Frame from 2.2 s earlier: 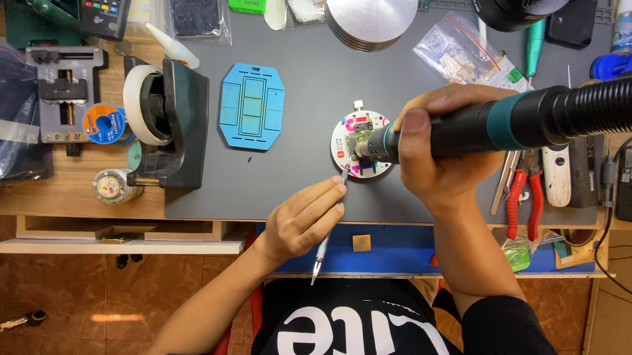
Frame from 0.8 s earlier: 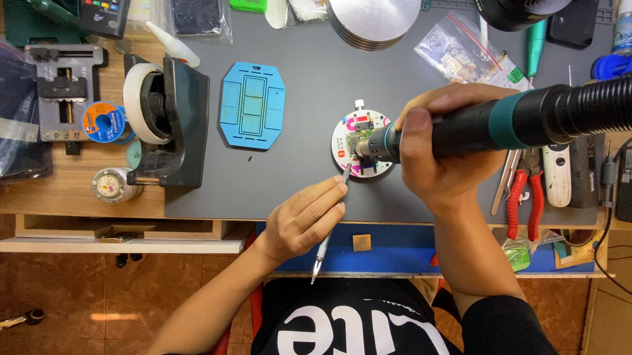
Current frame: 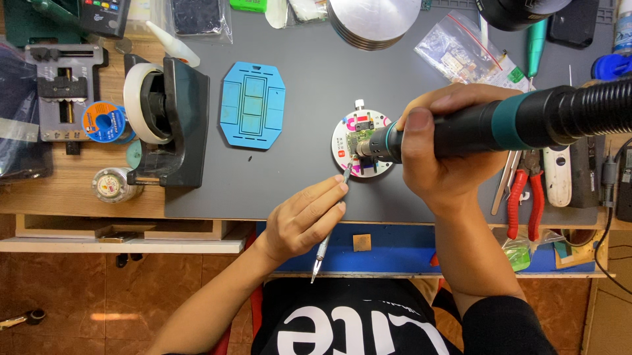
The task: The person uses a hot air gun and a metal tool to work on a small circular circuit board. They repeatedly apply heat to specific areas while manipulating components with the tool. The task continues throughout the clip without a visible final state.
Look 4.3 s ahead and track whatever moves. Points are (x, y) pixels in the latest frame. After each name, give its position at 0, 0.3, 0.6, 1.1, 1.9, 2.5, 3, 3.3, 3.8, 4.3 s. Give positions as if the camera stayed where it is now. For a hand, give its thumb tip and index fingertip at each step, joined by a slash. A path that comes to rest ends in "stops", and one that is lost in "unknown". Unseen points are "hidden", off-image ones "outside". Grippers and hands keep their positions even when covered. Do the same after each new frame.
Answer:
black and teal hot air gun: (476, 128) (476, 128) (475, 129) (474, 129) (475, 129) (477, 130) (478, 131) (479, 131) (473, 132) (462, 132)
right hand: (417, 105)/(449, 102) (418, 106)/(448, 103) (417, 106)/(447, 103) (416, 106)/(445, 103) (416, 107)/(446, 104) (419, 106)/(451, 103) (419, 106)/(450, 104) (418, 108)/(450, 105) (413, 107)/(445, 104) (404, 110)/(434, 109)

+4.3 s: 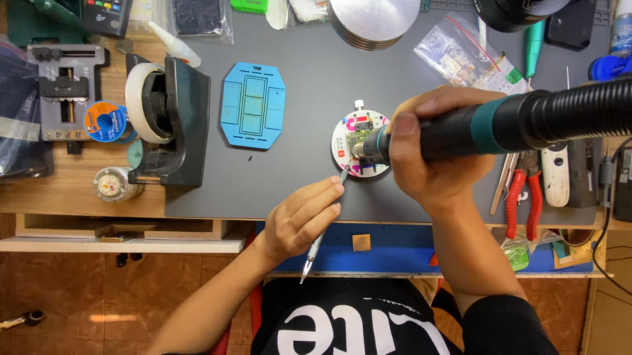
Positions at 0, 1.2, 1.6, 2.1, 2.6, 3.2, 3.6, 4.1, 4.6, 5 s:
slim metal blade tool: (324, 224) (276, 162) (276, 159) (282, 160) stops
left hand: (334, 209)/(335, 210) (294, 165)/(283, 157) (295, 163)/(284, 155) (299, 164)/(289, 156) stops
right hand: (403, 109)/(432, 108) (407, 104)/(441, 100) (409, 105)/(445, 102) (404, 106)/(440, 103) (407, 105)/(443, 102) stops

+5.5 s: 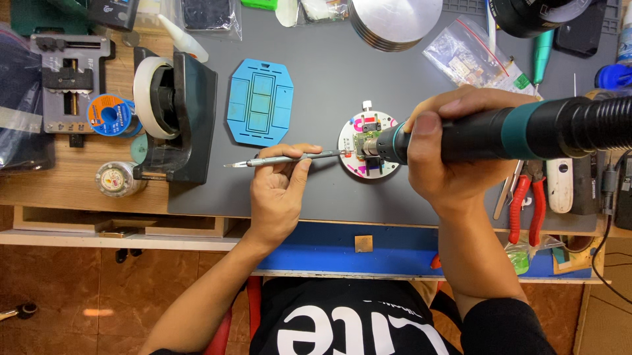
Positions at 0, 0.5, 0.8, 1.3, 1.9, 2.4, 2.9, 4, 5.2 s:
left hand: (306, 163)/(297, 156) (308, 165)/(298, 149) (309, 164)/(306, 153) (312, 166)/(310, 149) (308, 164)/(310, 156) (307, 162)/(308, 155) (308, 161)/(307, 153) stops

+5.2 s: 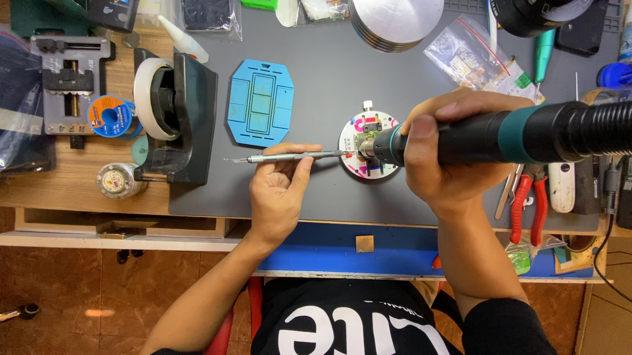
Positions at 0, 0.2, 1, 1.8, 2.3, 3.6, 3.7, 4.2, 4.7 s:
slim metal blade tool: (291, 156) (290, 158) (299, 180) (303, 182) (315, 203) stops
left hand: (308, 161)/(304, 150) (308, 162)/(304, 151) (315, 181)/(312, 173) (320, 182)/(316, 174) (332, 196)/(330, 189) (333, 199)/(331, 194) stops

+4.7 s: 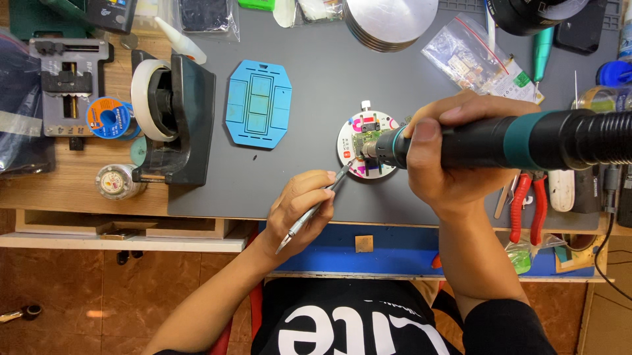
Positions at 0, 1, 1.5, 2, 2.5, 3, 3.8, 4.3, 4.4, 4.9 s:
black and teal hot air gun: (487, 143) (483, 140) (482, 140) (476, 141) (477, 138) (472, 138) (473, 137) (479, 134) (475, 135) (472, 135)
slim metal blade tool: (316, 205) (317, 206) (319, 206) (319, 206) (318, 207) (319, 206) (319, 207) (319, 206) (319, 207) (289, 190)
left hand: (330, 199)/(328, 194) (331, 199)/(329, 194) (330, 201)/(330, 195) (330, 202)/(330, 196) (330, 200)/(330, 196) (330, 200)/(330, 195) (329, 200)/(331, 196) (330, 201)/(330, 196) (330, 200)/(330, 196) (308, 185)/(299, 178)
right hand: (425, 114)/(464, 111) (424, 111)/(461, 108) (423, 111)/(459, 110) (416, 113)/(453, 112) (418, 113)/(458, 109) (417, 110)/(455, 108) (415, 111)/(451, 107) (422, 107)/(458, 105) (419, 111)/(450, 108) (414, 109)/(449, 108)

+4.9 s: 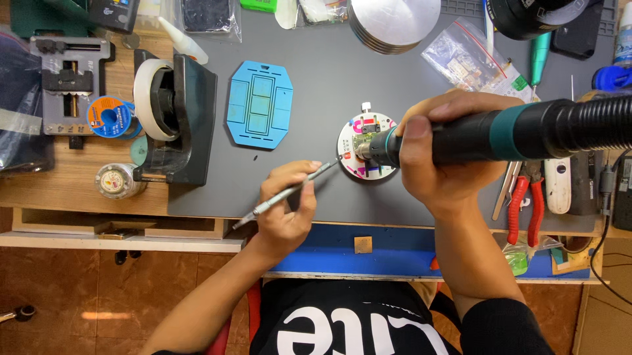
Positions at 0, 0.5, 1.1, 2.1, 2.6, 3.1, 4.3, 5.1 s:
black and teal hot air gun: (474, 137) (478, 135) (471, 132) (467, 131) (478, 132) (485, 132) (490, 133) (548, 159)
slim metal blade tool: (290, 190) (279, 162) (279, 160) (288, 159) (291, 161) (293, 161) (294, 163) (305, 168)
left hand: (309, 186)/(300, 179) (293, 167)/(277, 148) (296, 164)/(286, 146) (304, 163)/(296, 152) (307, 165)/(299, 152) (308, 165)/(300, 154) (307, 168)/(299, 160) (317, 173)/(314, 164)
right hand: (417, 111)/(451, 110) (419, 108)/(453, 106) (416, 105)/(453, 103) (410, 107)/(446, 103) (420, 104)/(453, 102) (423, 103)/(459, 102) (429, 104)/(466, 102) (491, 114)/(529, 122)

